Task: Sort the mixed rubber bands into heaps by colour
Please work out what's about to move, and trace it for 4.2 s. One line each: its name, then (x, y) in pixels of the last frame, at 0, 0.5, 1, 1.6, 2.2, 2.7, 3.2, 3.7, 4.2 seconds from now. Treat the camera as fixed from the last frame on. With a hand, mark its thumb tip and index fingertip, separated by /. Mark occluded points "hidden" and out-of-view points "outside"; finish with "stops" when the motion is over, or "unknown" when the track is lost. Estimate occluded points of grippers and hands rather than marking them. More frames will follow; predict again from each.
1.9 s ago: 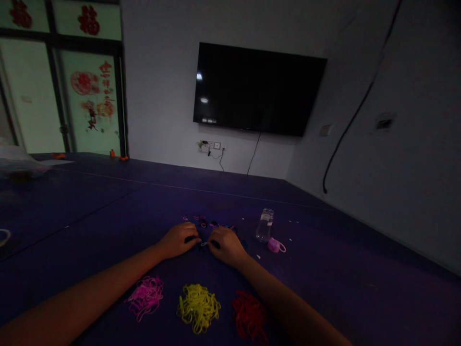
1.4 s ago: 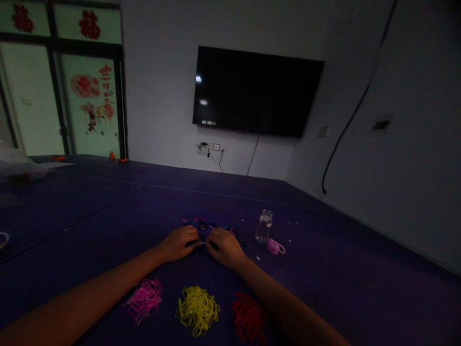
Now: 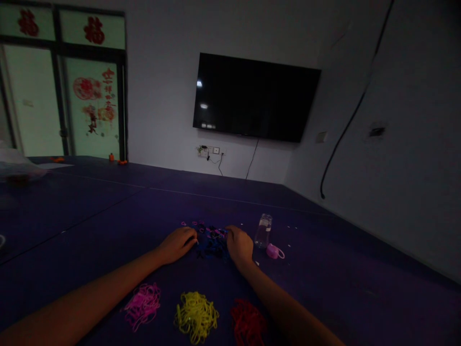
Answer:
pink rubber band: (197, 242) (192, 244) (164, 269) hidden hidden hidden hidden hidden hidden
pink rubber band: (183, 224) (183, 224) (183, 224) (186, 222) (189, 221) hidden hidden hidden (151, 285)
left hand: (196, 240)/(196, 243) (190, 246)/(186, 248) (167, 271)/(162, 270) (182, 225)/(189, 224) (189, 219)/(195, 218) (192, 223)/(200, 225) (198, 220)/(201, 225) (198, 219)/(200, 221) (137, 292)/(140, 303)
right hand: (229, 233)/(223, 230) (221, 238)/(212, 234) (224, 234)/(216, 231) (221, 237)/(214, 234) (219, 240)/(212, 235) stops

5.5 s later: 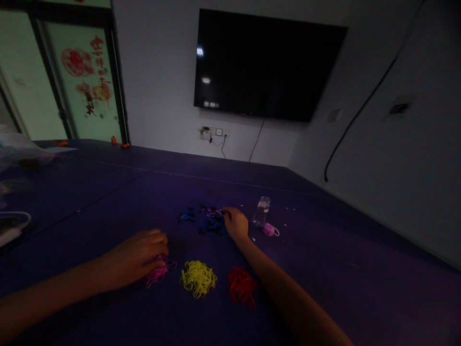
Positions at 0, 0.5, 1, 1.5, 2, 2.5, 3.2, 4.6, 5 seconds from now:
left hand: (165, 261)/(168, 262) (173, 269)/(180, 266) unknown
right hand: (227, 214)/(222, 210) (227, 214)/(221, 210) (233, 211)/(225, 206) (231, 214)/(226, 209) (227, 217)/(222, 219) (223, 222)/(214, 219) (218, 223)/(209, 218) (215, 223)/(213, 221) (213, 224)/(211, 225)

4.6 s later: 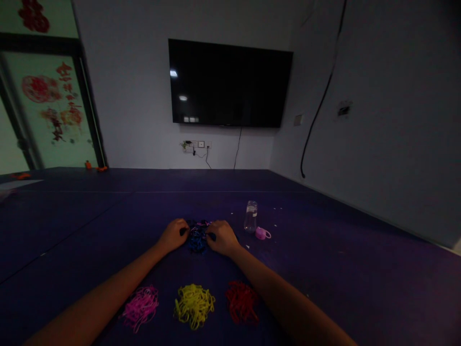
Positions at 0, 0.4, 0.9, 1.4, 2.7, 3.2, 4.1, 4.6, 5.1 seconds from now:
small bunch of pink rubber bands: hidden hidden (188, 226) (187, 226) (187, 225) (187, 226) (187, 226) (193, 226) (197, 231)
left hand: (188, 231)/(190, 235) (189, 232)/(191, 236) (188, 225)/(190, 230) (187, 227)/(190, 225) (190, 226)/(193, 223) (189, 228)/(193, 225) (190, 228)/(194, 225) (200, 232)/(202, 222) (204, 236)/(204, 226)
right hand: (208, 237)/(205, 236) (206, 239)/(204, 240) (206, 238)/(205, 240) (206, 237)/(205, 237) (213, 226)/(210, 222) (214, 226)/(211, 224) (216, 225)/(214, 221) (209, 228)/(204, 227) (205, 235)/(200, 235)

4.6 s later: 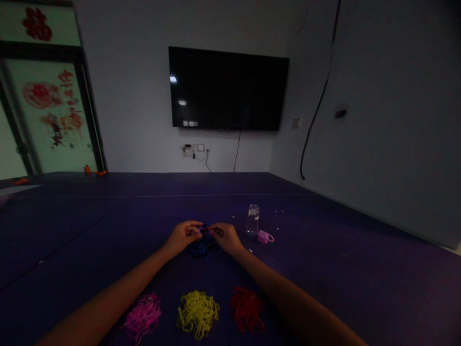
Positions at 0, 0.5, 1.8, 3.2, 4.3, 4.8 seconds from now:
small bunch of pink rubber bands: (194, 231) (198, 236) (198, 238) (198, 235) (200, 242) (198, 238)
left hand: (202, 236)/(203, 226) (206, 241)/(205, 231) (204, 247)/(208, 230) (202, 241)/(201, 231) (206, 247)/(208, 229) (204, 244)/(202, 227)
right hand: (211, 233)/(206, 232) (207, 239)/(201, 240) (204, 242)/(197, 238) (202, 240)/(199, 234) (206, 241)/(204, 239) (201, 242)/(200, 239)

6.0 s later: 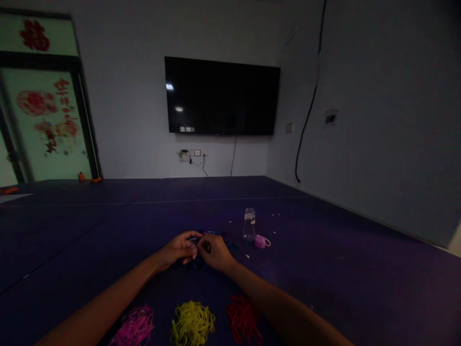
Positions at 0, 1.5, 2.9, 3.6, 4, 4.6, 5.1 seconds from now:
left hand: (198, 251)/(202, 238) (188, 242)/(194, 241) (191, 244)/(188, 250) (188, 240)/(188, 246) (190, 242)/(191, 246) (187, 239)/(187, 244) (193, 242)/(191, 247)
right hand: (200, 249)/(197, 252) (217, 241)/(210, 239) (207, 243)/(199, 242) (206, 251)/(200, 251) (204, 249)/(202, 250) stops

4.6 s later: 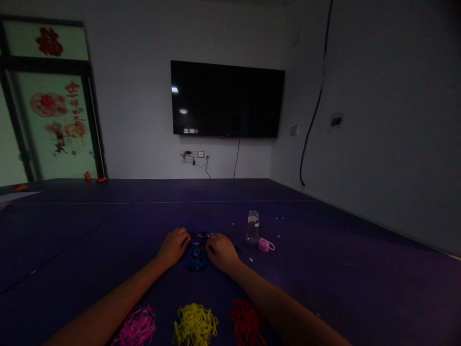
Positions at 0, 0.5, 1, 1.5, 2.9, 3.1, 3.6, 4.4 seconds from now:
left hand: (189, 240)/(190, 245) (196, 243)/(194, 249) (193, 242)/(193, 246) (195, 239)/(195, 244) (199, 242)/(197, 249) (200, 244)/(199, 249) (203, 251)/(201, 252) (201, 247)/(200, 251)
right hand: (209, 248)/(206, 250) (207, 248)/(204, 251) (207, 249)/(203, 251) (205, 247)/(198, 240) (205, 247)/(201, 248) stops

